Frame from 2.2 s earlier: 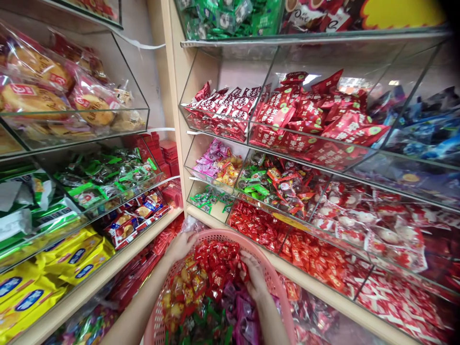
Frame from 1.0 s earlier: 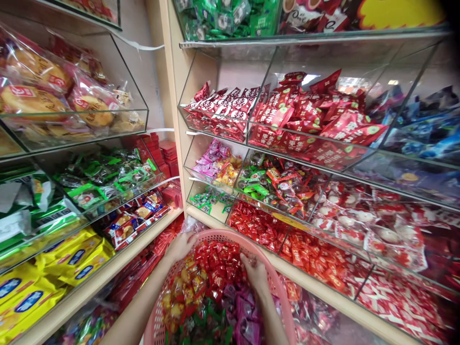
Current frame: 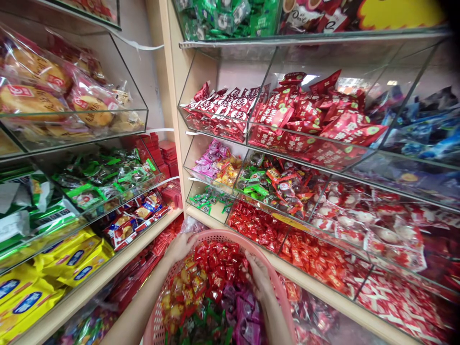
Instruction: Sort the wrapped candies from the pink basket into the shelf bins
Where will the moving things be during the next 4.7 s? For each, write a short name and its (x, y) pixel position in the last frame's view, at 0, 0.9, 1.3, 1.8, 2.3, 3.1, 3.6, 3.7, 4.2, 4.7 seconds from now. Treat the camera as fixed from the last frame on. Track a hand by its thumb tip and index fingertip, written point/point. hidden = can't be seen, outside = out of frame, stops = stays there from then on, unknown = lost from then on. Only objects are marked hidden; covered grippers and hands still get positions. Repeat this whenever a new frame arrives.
right hand: (246, 254)/(246, 259) (252, 254)/(249, 250) (242, 255)/(241, 248) (258, 232)/(258, 223) (261, 241)/(262, 224) (264, 235)/(260, 222) (263, 235)/(259, 226) (264, 234)/(259, 227) (262, 222)/(262, 215) (267, 213)/(264, 211)

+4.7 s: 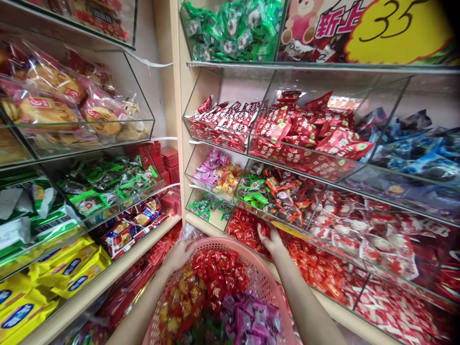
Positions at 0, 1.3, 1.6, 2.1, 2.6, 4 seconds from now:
handful of red wrapped candies: (264, 231) (256, 233) (240, 252) (224, 276) hidden hidden
right hand: (267, 221)/(264, 219) (261, 224)/(259, 225) (244, 241)/(237, 238) (227, 259)/(219, 259) (213, 261)/(214, 262) (220, 265)/(220, 266)

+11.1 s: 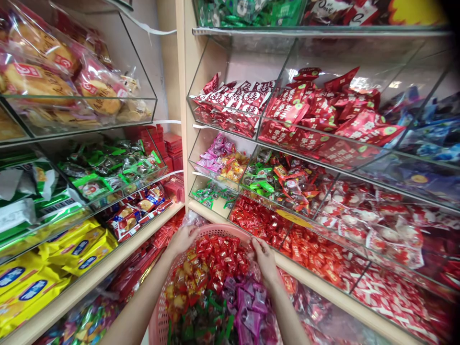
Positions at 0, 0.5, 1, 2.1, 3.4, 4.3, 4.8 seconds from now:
pink plastic basket of candies: (219, 290) (219, 290) (220, 287) (221, 281) (220, 280) (217, 280) (221, 284)
handful of red wrapped candies: hidden hidden hidden hidden (266, 220) (262, 221) (248, 247)

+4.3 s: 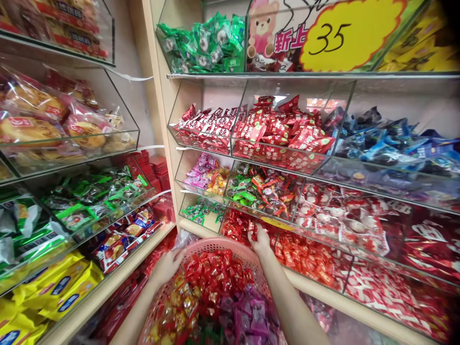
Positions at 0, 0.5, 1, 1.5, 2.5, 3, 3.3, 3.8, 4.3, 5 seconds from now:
pink plastic basket of candies: (213, 302) (217, 307) (221, 307) (221, 308) (219, 309) stops
handful of red wrapped candies: (252, 232) (239, 260) (230, 267) (229, 267) hidden hidden hidden hidden hidden hidden
right hand: (255, 221)/(257, 224) (239, 240)/(240, 244) (232, 248)/(234, 253) (232, 247)/(232, 250) (248, 246)/(247, 245) (254, 249)/(254, 252) (234, 252)/(231, 255) (238, 244)/(234, 248) (228, 260)/(229, 259) (232, 260)/(234, 254)

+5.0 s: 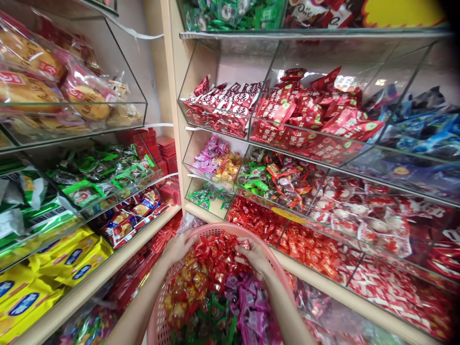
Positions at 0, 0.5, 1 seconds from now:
right hand: (237, 246)/(239, 240) (234, 235)/(234, 233) (216, 233)/(217, 228)

